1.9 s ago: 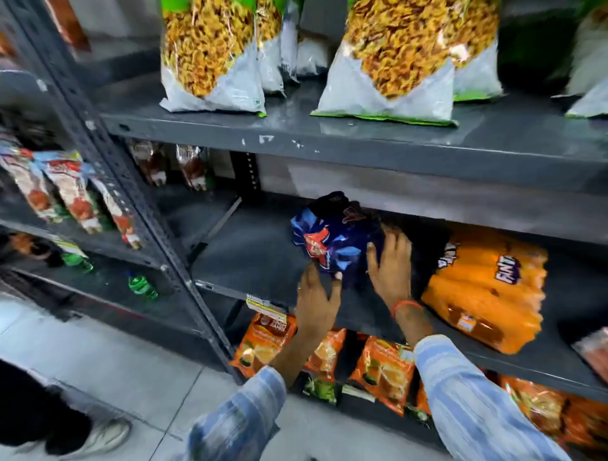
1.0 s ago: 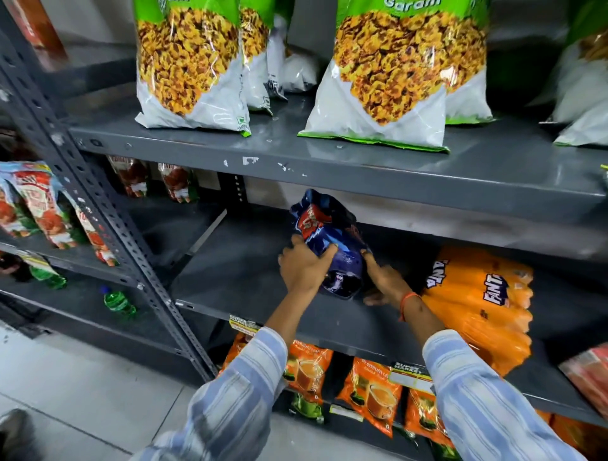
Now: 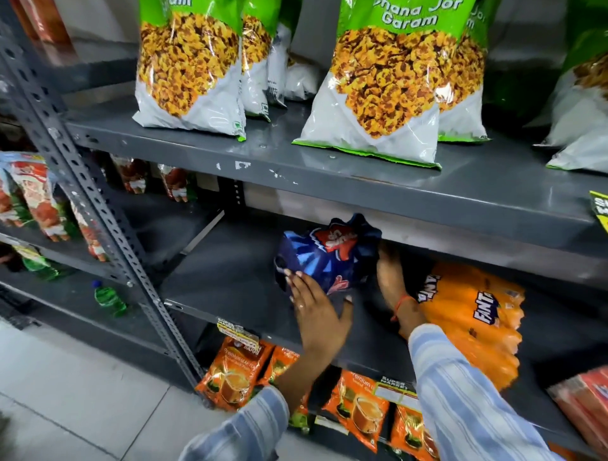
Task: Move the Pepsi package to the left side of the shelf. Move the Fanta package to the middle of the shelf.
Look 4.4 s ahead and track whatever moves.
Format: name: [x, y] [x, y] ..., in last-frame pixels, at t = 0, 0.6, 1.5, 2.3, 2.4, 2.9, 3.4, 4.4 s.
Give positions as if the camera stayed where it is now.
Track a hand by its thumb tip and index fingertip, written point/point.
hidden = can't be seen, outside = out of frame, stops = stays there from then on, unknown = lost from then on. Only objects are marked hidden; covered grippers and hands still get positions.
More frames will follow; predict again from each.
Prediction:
blue Thums Up bottle multipack: [329, 255] [310, 263] [293, 256] [269, 281] [270, 282] [274, 283] [269, 284] [269, 284]
left hand: [341, 293]/[294, 271] [309, 259]/[295, 250] [287, 280]/[250, 249] [228, 282]/[224, 266] [228, 285]/[226, 268] [236, 285]/[224, 265] [417, 321]/[373, 280] [485, 344]/[413, 287]
right hand: [381, 257]/[380, 253] [337, 310]/[320, 297] [356, 280]/[350, 272] [324, 277]/[320, 272] [325, 277]/[320, 272] [332, 281]/[325, 275] [425, 296]/[434, 280] [492, 339]/[495, 326]

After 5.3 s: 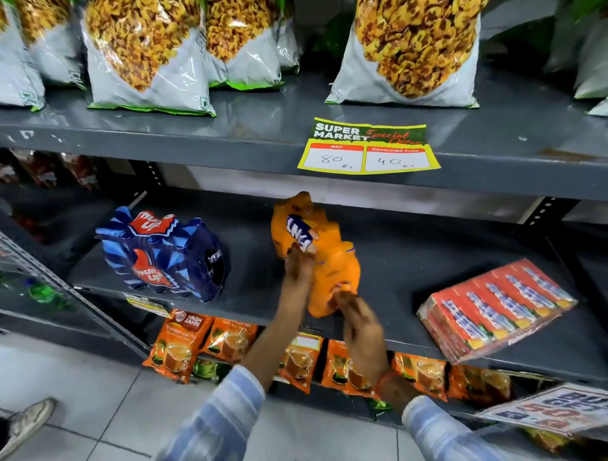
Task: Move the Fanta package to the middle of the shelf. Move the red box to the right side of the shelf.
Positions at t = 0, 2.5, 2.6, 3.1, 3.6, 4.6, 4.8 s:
orange Fanta bottle multipack: [317, 253] [293, 275] stops
red Maaza juice carton pack: [497, 309] [497, 309] [497, 309] [497, 309] [461, 298] [458, 296] [453, 294]
left hand: [318, 250]/[297, 248] [258, 278]/[238, 251] [260, 279]/[229, 251] [456, 331]/[394, 278] [476, 328]/[434, 310] [506, 346]/[446, 314] [507, 332]/[442, 302]
right hand: [347, 311]/[334, 296] [348, 262]/[351, 252] [352, 263]/[355, 251] [470, 292]/[474, 272] [542, 308]/[547, 302] [573, 293]/[556, 282] [578, 308]/[559, 299]

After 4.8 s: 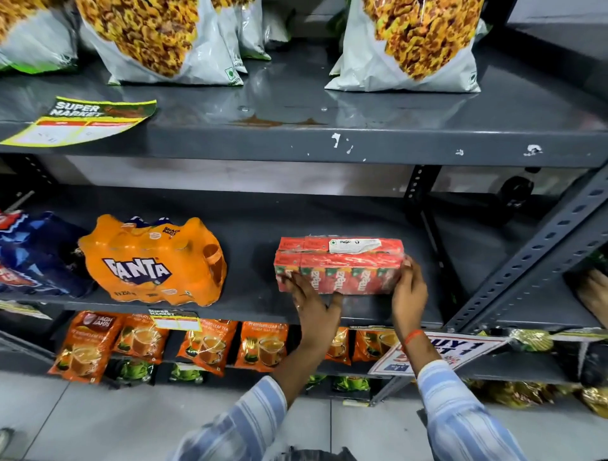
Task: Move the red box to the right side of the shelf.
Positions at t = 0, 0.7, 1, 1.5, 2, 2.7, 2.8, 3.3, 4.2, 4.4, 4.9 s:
red Maaza juice carton pack: [339, 265] [338, 263] [338, 264] [337, 265] [319, 271] [310, 274] [310, 274] [309, 278] [298, 277] [299, 277] [308, 277]
left hand: [342, 289]/[293, 270] [365, 301]/[320, 267] [312, 280]/[266, 262] [298, 287]/[282, 269] [264, 296]/[258, 280] [255, 292]/[250, 278] [255, 292]/[251, 278] [252, 293]/[248, 279] [256, 294]/[234, 274] [251, 295]/[240, 278] [257, 295]/[224, 272]
right hand: [405, 262]/[399, 257] [407, 265]/[396, 253] [406, 267]/[397, 255] [403, 262]/[391, 255] [386, 264]/[370, 259] [377, 270]/[364, 262] [377, 270]/[364, 261] [377, 278]/[368, 266] [355, 274]/[361, 261] [356, 277]/[359, 262] [352, 271]/[379, 252]

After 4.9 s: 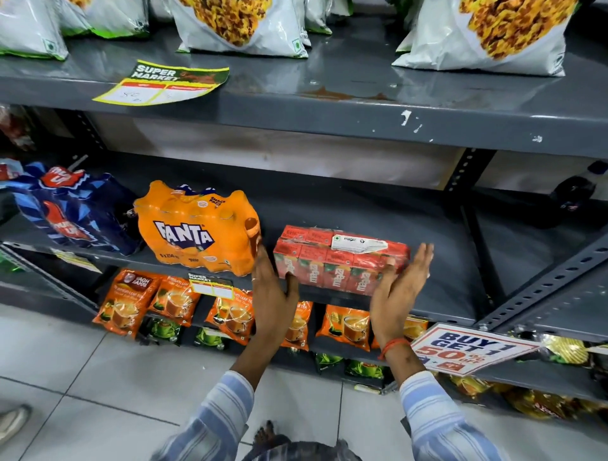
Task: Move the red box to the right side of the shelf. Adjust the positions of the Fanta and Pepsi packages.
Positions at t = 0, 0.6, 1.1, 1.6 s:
orange Fanta bottle multipack: [199, 228] [191, 226] [189, 224] [161, 220]
left hand: [291, 272]/[261, 246] [158, 230]/[134, 217] [164, 231]/[151, 219] [89, 210]/[43, 190]
right hand: [388, 257]/[417, 242] [202, 254]/[219, 248] [216, 232]/[250, 218] [132, 213]/[161, 188]

